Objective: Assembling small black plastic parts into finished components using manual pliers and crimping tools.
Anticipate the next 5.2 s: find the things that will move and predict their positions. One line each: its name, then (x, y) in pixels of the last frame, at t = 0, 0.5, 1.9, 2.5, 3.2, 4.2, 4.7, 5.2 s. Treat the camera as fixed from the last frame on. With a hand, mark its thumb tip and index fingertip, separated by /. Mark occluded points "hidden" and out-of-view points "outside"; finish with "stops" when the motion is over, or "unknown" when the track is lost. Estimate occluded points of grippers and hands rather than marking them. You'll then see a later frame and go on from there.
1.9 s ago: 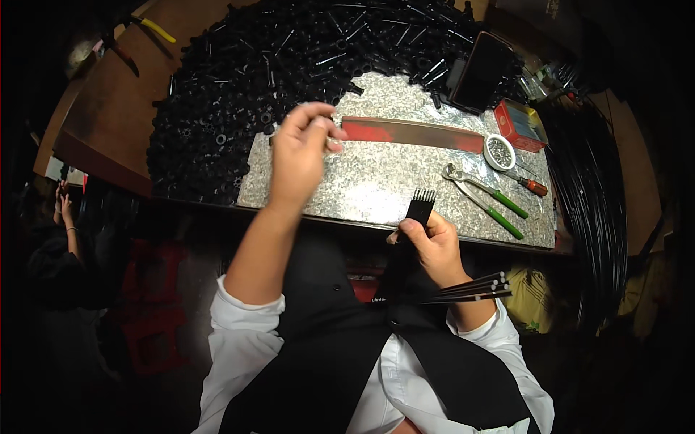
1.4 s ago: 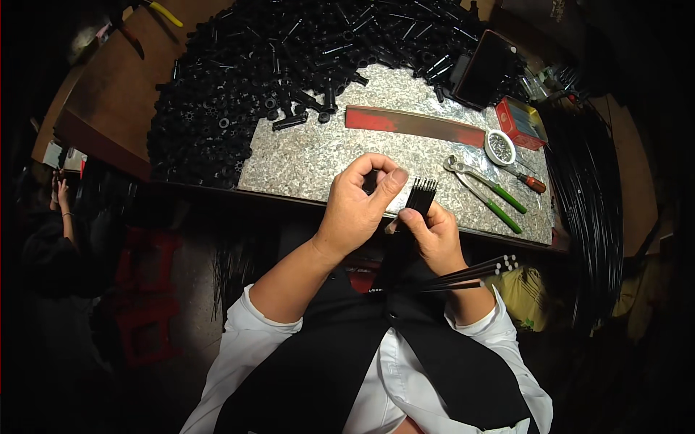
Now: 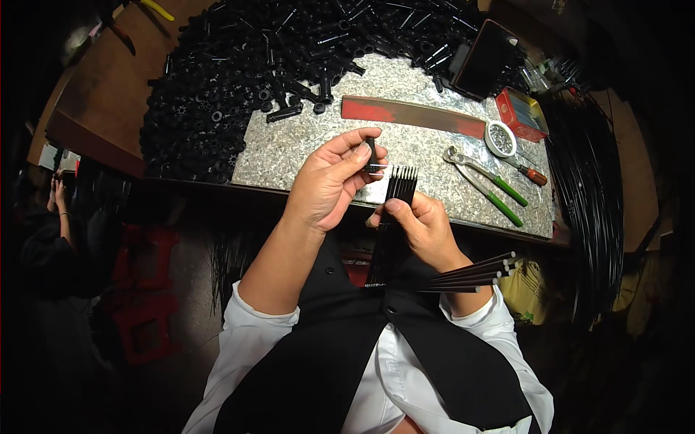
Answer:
bundle of black umbrella ribs: (386, 244) (385, 242) (385, 238) (386, 246) (359, 240) (387, 251) (389, 249) (381, 240)
short black plastic notched hub: (371, 156) (382, 161) (377, 171) (373, 175) (335, 167) (364, 176) (368, 174) (382, 174)
left hand: (364, 147)/(376, 131) (374, 153)/(390, 137) (375, 191)/(382, 168) (371, 201)/(379, 174) (322, 177)/(348, 170) (352, 188)/(375, 177) (355, 182)/(382, 176) (368, 180)/(393, 176)
right hand: (390, 201)/(379, 214) (385, 203)/(377, 213) (374, 217)/(372, 217) (370, 220)/(376, 228) (344, 212)/(360, 225) (376, 214)/(377, 227) (376, 211)/(375, 225) (417, 225)/(420, 220)

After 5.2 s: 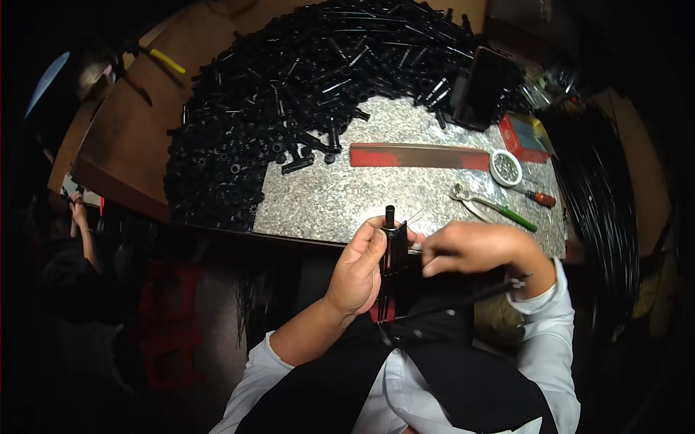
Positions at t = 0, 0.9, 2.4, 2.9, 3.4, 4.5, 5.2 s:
bundle of black umbrella ribs: (391, 282) (393, 289) (399, 290) (391, 286) (384, 291) (372, 290) (372, 277)
short black plastic notched hub: (390, 221) (405, 226) (408, 230) (398, 226) hidden hidden hidden
long black plastic runner sleeve: hidden (401, 130) (404, 204) (400, 194) (399, 201) (358, 194) (357, 196)
left hand: (376, 228)/(400, 222) (392, 236)/(421, 222) (399, 237)/(428, 239) (385, 227)/(413, 215) (384, 233)/(414, 228) (351, 224)/(374, 209) (355, 241)/(386, 215)
right hand: (426, 264)/(430, 259) (420, 122)/(418, 118) (399, 211)/(408, 181) (392, 202)/(401, 178) (400, 241)/(398, 222) (373, 248)/(375, 262) (378, 246)/(379, 265)

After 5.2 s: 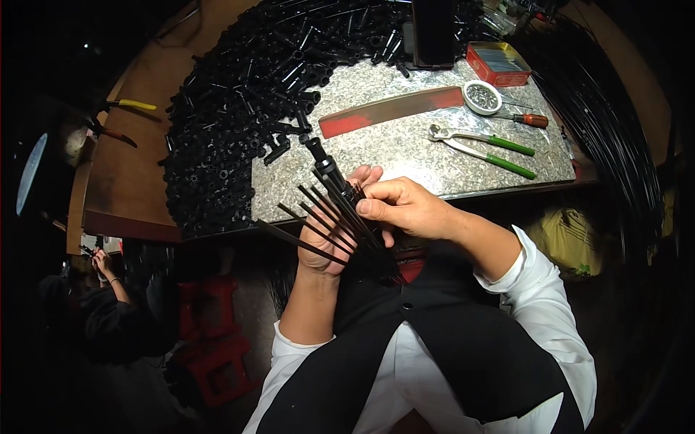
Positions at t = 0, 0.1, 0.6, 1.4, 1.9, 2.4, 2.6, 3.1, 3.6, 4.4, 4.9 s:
bundle of black umbrella ribs: (361, 237) (360, 239) (350, 226) (283, 220) (280, 219) (288, 211) (279, 217) (276, 218) (271, 224) (274, 233) (276, 226)
long black plastic runner sleeve: (324, 163) (322, 162) (318, 170) (271, 179) (267, 187) (279, 185) (264, 192) (266, 202) (267, 209) (256, 220) (256, 215)
left hand: (332, 205)/(360, 173) (329, 197)/(356, 170) (327, 203)/(357, 170) (290, 201)/(280, 189) (286, 208)/(276, 195) (294, 212)/(284, 188) (302, 204)/(265, 188) (302, 214)/(282, 197) (300, 215)/(288, 208) (298, 220)/(284, 214) (296, 205)/(292, 214)
right hand: (357, 205)/(367, 224) (356, 205)/(368, 223) (353, 209)/(364, 223) (301, 215)/(325, 212) (304, 224)/(325, 219) (310, 227)/(327, 224) (302, 216)/(318, 216) (311, 222)/(316, 224) (309, 226)/(321, 224) (404, 187)/(407, 163) (478, 160)/(492, 148)

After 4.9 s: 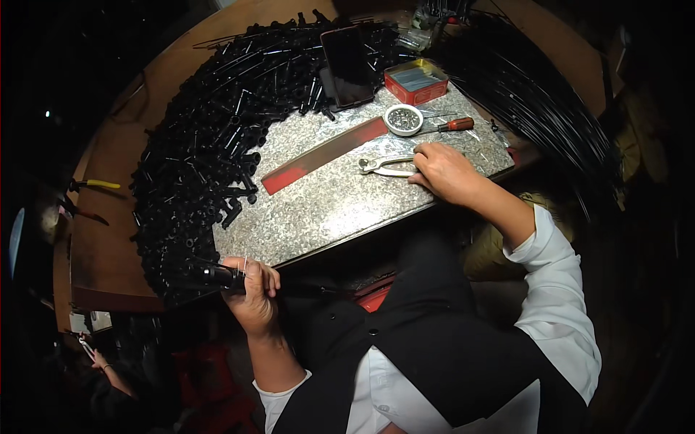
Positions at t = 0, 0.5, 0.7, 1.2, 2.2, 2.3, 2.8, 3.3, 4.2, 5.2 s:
bundle of black umbrella ribs: (239, 282) (256, 275) (255, 285) (263, 277) (269, 281) (274, 277) (275, 274) (266, 266) (257, 270) (288, 269)
long black plastic runner sleeve: (220, 276) (247, 267) (247, 277) (256, 267) (265, 269) (271, 264) (272, 257) (262, 250) (252, 258) (286, 250)
green-handled pincers: (407, 166) (390, 148) (354, 196) (327, 228) (351, 277) (349, 275) (358, 268) (354, 251) (353, 244) (360, 250)
left hand: (252, 261)/(251, 270) (286, 263)/(275, 267) (305, 287)/(273, 271) (314, 275)/(271, 245) (311, 299)/(300, 260) (319, 296)/(304, 261) (316, 294)/(301, 252) (314, 280)/(292, 242) (306, 283)/(278, 244) (339, 295)/(294, 251)
right hand: (412, 179)/(423, 165) (397, 172)/(407, 167) (372, 205)/(388, 192) (344, 221)/(347, 202) (372, 291)/(379, 291) (378, 300)/(378, 288) (383, 271)/(391, 277) (384, 266)/(361, 239) (397, 240)/(380, 222) (390, 235)/(400, 214)

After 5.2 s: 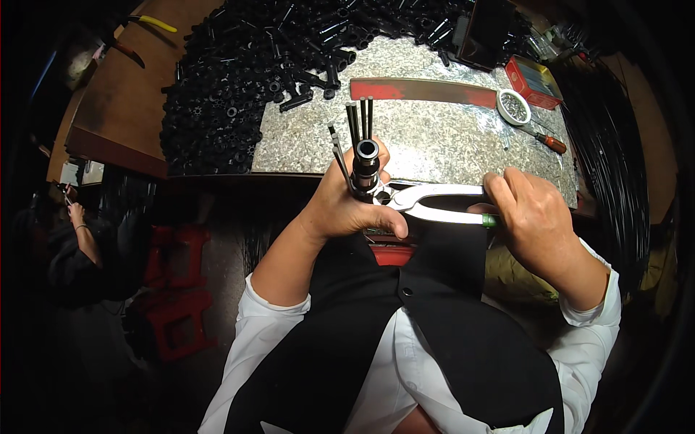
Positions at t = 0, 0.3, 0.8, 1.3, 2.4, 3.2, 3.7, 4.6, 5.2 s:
bundle of black umbrella ribs: (358, 184) (358, 184) (356, 179) (312, 165) (328, 169) (321, 189) (329, 193) (347, 181) (350, 183)
long black plastic runner sleeve: (367, 163) (366, 165) (363, 159) (314, 153) (333, 154) (329, 176) (338, 184) (358, 167) (358, 166)
green-handled pincers: (440, 203) (443, 202) (433, 200) (454, 167) (437, 173) (429, 205) (426, 234) (437, 224) (429, 205)
left hand: (406, 241)/(370, 168) (406, 244)/(369, 171) (406, 221)/(364, 169) (336, 202)/(350, 175) (383, 205)/(358, 173) (372, 230)/(356, 183) (380, 246)/(384, 185) (387, 248)/(397, 185) (396, 230)/(386, 178)
right hand: (479, 206)/(498, 192) (486, 207)/(499, 185) (473, 215)/(488, 199) (493, 180)/(516, 168) (483, 172)/(511, 162) (473, 233)/(500, 219) (465, 286)/(465, 248) (470, 257)/(468, 258) (459, 226)/(439, 194)

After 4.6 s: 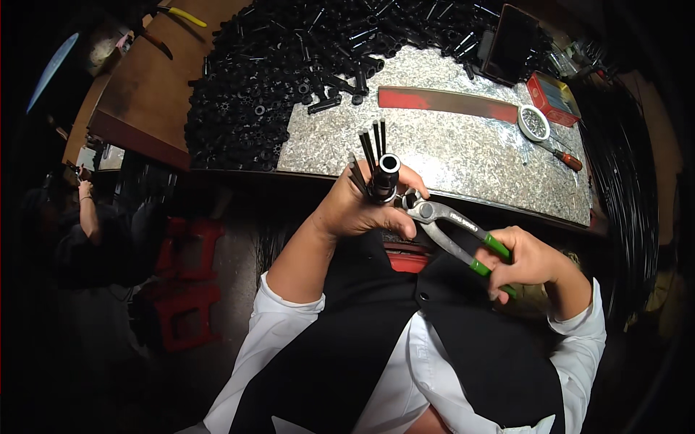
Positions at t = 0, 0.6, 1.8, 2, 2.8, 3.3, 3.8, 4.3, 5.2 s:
bundle of black umbrella ribs: (374, 187) (376, 188) (362, 230) (361, 225) (362, 211) (421, 212) (399, 194) (399, 193) (392, 188)
long black plastic runner sleeve: (386, 174) (385, 172) (376, 226) (375, 218) (369, 204) (435, 208) (412, 182) (415, 179) (406, 172)
green-handled pincers: (456, 233) (449, 215) (512, 103) (512, 102) (533, 90) (517, 135) (499, 150) (482, 159) (474, 156)
left hand: (409, 253)/(421, 194) (418, 236)/(410, 186) (415, 285)/(409, 202) (416, 277)/(406, 198) (419, 254)/(398, 217) (455, 258)/(450, 171) (445, 237)/(420, 152) (443, 226)/(411, 144) (439, 222)/(408, 141)
right hand: (485, 267)/(483, 268) (476, 237)/(460, 205) (534, 122)/(534, 116) (531, 123)/(533, 116) (538, 113)/(545, 117) (492, 134)/(470, 136) (448, 168)/(436, 175) (426, 188)/(418, 189) (418, 188)/(414, 196)

